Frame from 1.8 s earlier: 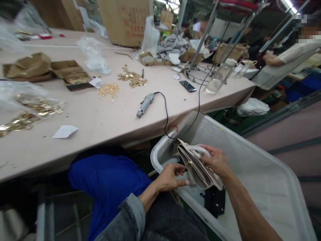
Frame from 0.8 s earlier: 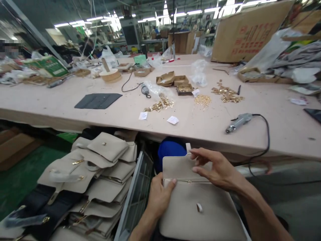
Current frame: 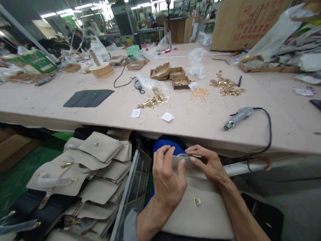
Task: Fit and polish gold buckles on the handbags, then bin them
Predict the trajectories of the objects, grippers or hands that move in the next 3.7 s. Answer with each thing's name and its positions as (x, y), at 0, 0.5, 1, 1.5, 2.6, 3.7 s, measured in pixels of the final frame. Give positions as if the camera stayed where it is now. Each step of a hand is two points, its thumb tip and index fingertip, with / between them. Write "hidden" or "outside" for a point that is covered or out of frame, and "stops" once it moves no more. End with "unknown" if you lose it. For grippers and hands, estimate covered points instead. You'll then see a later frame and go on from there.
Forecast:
beige leather handbag: (196, 199) (198, 203) (197, 205) (197, 194) (189, 199) (184, 198)
left hand: (180, 160)/(178, 150) (191, 169)/(189, 156) (191, 161)/(189, 159) (201, 155)/(196, 158) (183, 160)/(186, 165) (181, 158)/(184, 164)
right hand: (192, 157)/(186, 154) (193, 165)/(189, 158) (191, 162)/(190, 158) (195, 165)/(195, 166) (198, 170)/(199, 165) (210, 151)/(213, 145)

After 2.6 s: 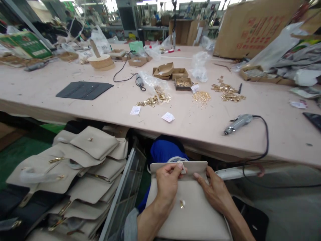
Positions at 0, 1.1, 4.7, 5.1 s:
beige leather handbag: (187, 204) (183, 202) (189, 169) (193, 204)
gold buckle frame: hidden hidden (214, 144) (197, 156)
left hand: (183, 163)/(185, 168) (181, 161)/(184, 167) (184, 153)/(183, 154) (189, 160)/(189, 164)
right hand: (197, 174)/(198, 169) (211, 156)/(213, 150) (214, 141)/(210, 134) (199, 155)/(197, 151)

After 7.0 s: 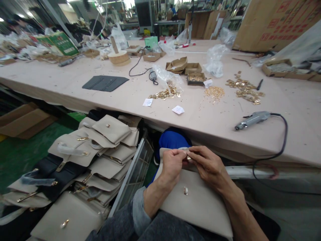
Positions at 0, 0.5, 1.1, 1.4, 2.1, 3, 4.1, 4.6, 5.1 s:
beige leather handbag: (191, 192) (194, 192) (197, 191) (197, 191) (195, 190) (198, 173) (189, 187) (197, 177) (194, 171)
grey corded electric screwdriver: (253, 120) (253, 120) (253, 120) (253, 120) (253, 120) (253, 120) hidden (283, 127) (260, 120)
gold buckle frame: (189, 157) (193, 147) (199, 147) (200, 148) (198, 147) hidden (193, 143) (195, 144) (192, 145)
left hand: (190, 152)/(190, 154) (193, 148)/(193, 144) (200, 146)/(199, 151) (202, 147)/(200, 150) (202, 148)/(200, 150) (202, 142)/(200, 151) (195, 144)/(196, 150) (197, 145)/(195, 151) (195, 143)/(194, 152)
right hand: (194, 160)/(186, 154) (196, 146)/(194, 151) (200, 146)/(199, 152) (202, 143)/(202, 151) (200, 141)/(200, 149) (196, 139)/(198, 148) unknown

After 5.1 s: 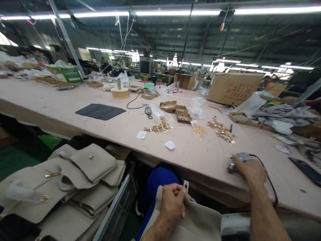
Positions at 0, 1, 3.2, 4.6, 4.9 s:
beige leather handbag: (190, 224) (173, 208) (184, 230) outside outside
left hand: (189, 185)/(188, 195) (183, 183)/(178, 187) (192, 189)/(194, 188) (192, 193)/(194, 186) (192, 193)/(195, 186)
right hand: (234, 157)/(246, 163) (157, 132)/(159, 133) (197, 180)/(196, 178) (192, 185)/(191, 182) (191, 185)/(191, 183)

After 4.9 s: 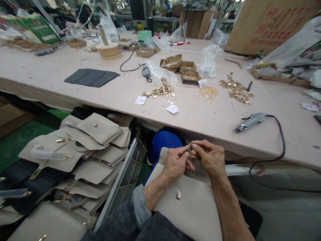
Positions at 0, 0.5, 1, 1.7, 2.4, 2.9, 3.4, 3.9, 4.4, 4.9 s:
beige leather handbag: (184, 195) (184, 195) (183, 195) (183, 196) (184, 178) (190, 175) (191, 175) (189, 175) (191, 172) (192, 168)
grey corded electric screwdriver: (251, 122) (251, 122) (251, 122) (251, 122) (251, 122) (251, 122) (249, 117) (247, 113) (231, 106) (226, 107)
left hand: (193, 151)/(196, 146) (192, 150)/(195, 145) (191, 151)/(194, 145) (192, 150)/(195, 145) (194, 149)/(196, 155) (193, 146)/(192, 154) (191, 146)/(191, 153) (192, 145)/(192, 153) (192, 144)/(191, 151) (191, 143)/(191, 150)
right hand: (193, 145)/(192, 143) (194, 145)/(193, 144) (194, 147)/(193, 142) (192, 147)/(190, 144) (188, 146)/(188, 148) (225, 130)/(228, 128) unknown

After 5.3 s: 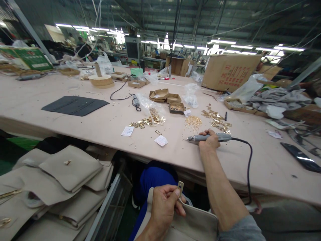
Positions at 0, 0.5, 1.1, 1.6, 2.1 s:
beige leather handbag: (187, 225) (186, 228) (186, 230) outside outside
grey corded electric screwdriver: (211, 138) (211, 139) (214, 139) (236, 176) (230, 187)
left hand: (183, 186)/(184, 194) (182, 188)/(184, 195) (183, 188)/(184, 196) (184, 192)/(187, 199) (185, 193)/(187, 202)
right hand: (208, 130)/(212, 132) (210, 129)/(212, 134) (212, 130)/(216, 134) (221, 161)/(227, 162) (208, 169)/(212, 171)

